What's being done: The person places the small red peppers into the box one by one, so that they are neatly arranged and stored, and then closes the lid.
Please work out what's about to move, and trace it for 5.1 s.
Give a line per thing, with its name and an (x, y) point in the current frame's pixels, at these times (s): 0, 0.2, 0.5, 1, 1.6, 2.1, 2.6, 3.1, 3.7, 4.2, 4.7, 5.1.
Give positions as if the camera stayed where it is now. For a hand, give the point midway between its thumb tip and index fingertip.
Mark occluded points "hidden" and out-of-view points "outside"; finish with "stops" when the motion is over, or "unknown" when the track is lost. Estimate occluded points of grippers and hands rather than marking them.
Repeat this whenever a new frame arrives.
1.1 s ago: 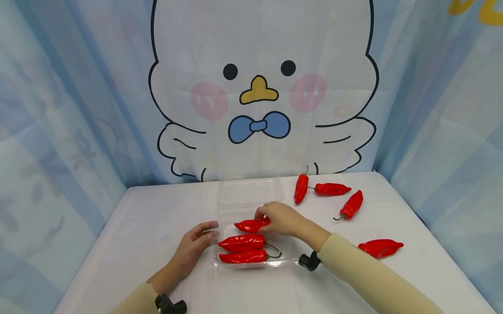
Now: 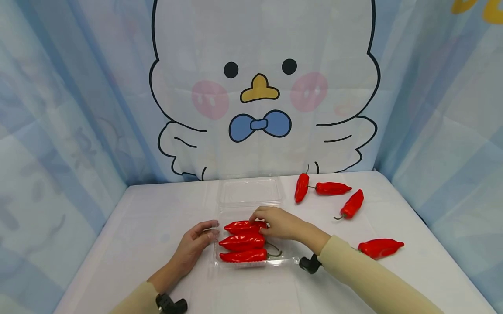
red pepper: (380, 248) (380, 248) (380, 248) (380, 248) (380, 248) (380, 248) (380, 248) (377, 249) (372, 256) (355, 253) (347, 250) (340, 244)
right hand: (256, 226) (256, 226) (260, 224) (276, 222) (307, 221) (334, 233) (361, 244) (364, 248) (351, 244) (346, 233) (345, 228) (342, 221)

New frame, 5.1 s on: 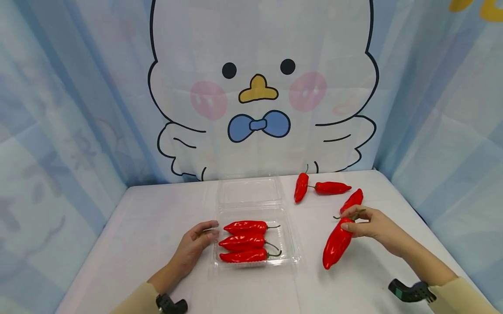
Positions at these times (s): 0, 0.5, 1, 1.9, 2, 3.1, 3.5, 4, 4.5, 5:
red pepper: (338, 242) (328, 233) (314, 230) (281, 237) (279, 238) (249, 250) (244, 253) stops
right hand: (341, 220) (340, 220) (325, 217) (292, 222) (291, 223) (262, 237) (258, 242) (256, 240) (262, 236) (269, 231)

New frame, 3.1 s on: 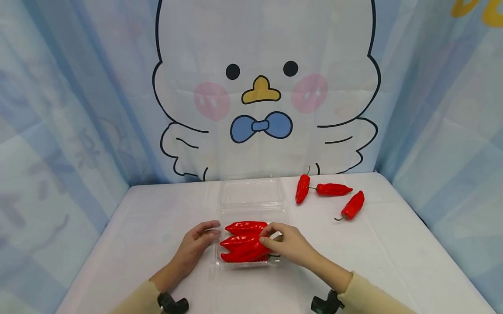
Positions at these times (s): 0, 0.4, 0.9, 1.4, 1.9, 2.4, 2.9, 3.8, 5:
right hand: (263, 237) (260, 242) (258, 240) (263, 236) (270, 231) (283, 222) (308, 218) (353, 211) (359, 214)

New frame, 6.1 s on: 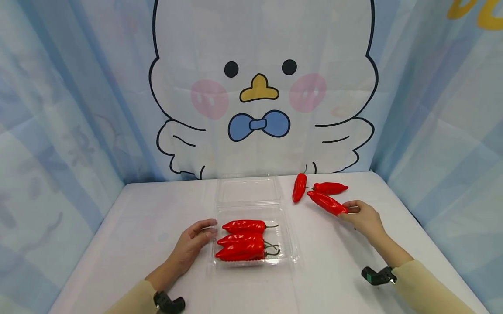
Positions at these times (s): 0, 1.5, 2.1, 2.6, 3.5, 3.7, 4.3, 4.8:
red pepper: (327, 203) (270, 220) (251, 228) (245, 234) (241, 236) stops
right hand: (343, 210) (290, 220) (274, 226) (263, 230) (255, 231) (256, 231) (263, 222) (276, 209)

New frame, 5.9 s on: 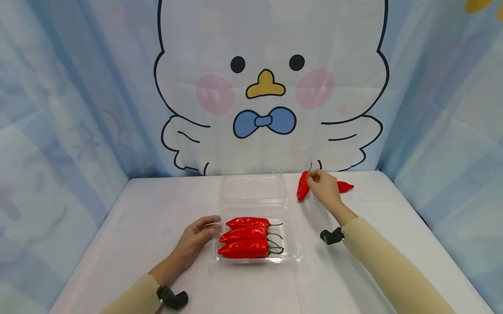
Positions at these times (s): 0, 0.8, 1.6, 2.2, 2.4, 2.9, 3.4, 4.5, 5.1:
red pepper: (303, 186) (303, 186) (304, 188) (307, 196) (307, 198) (307, 196) (305, 192) (269, 209) (261, 217)
red pepper: (340, 187) (340, 187) (331, 181) stops
right hand: (310, 177) (309, 173) (309, 174) (311, 182) (311, 183) (315, 180) (314, 174) (280, 194) (274, 208)

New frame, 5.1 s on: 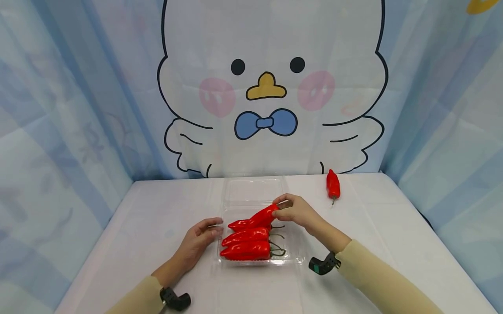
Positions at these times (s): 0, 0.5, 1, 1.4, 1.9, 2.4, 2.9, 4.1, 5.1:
red pepper: (263, 217) (252, 223) (245, 226) stops
red pepper: (333, 185) (333, 185) (333, 185) (333, 185) (333, 185) (333, 185) (333, 185) (333, 182) (323, 182)
right hand: (275, 208) (268, 216) (263, 220) (264, 216) (267, 213) (274, 205) (293, 195) (336, 185) (334, 187)

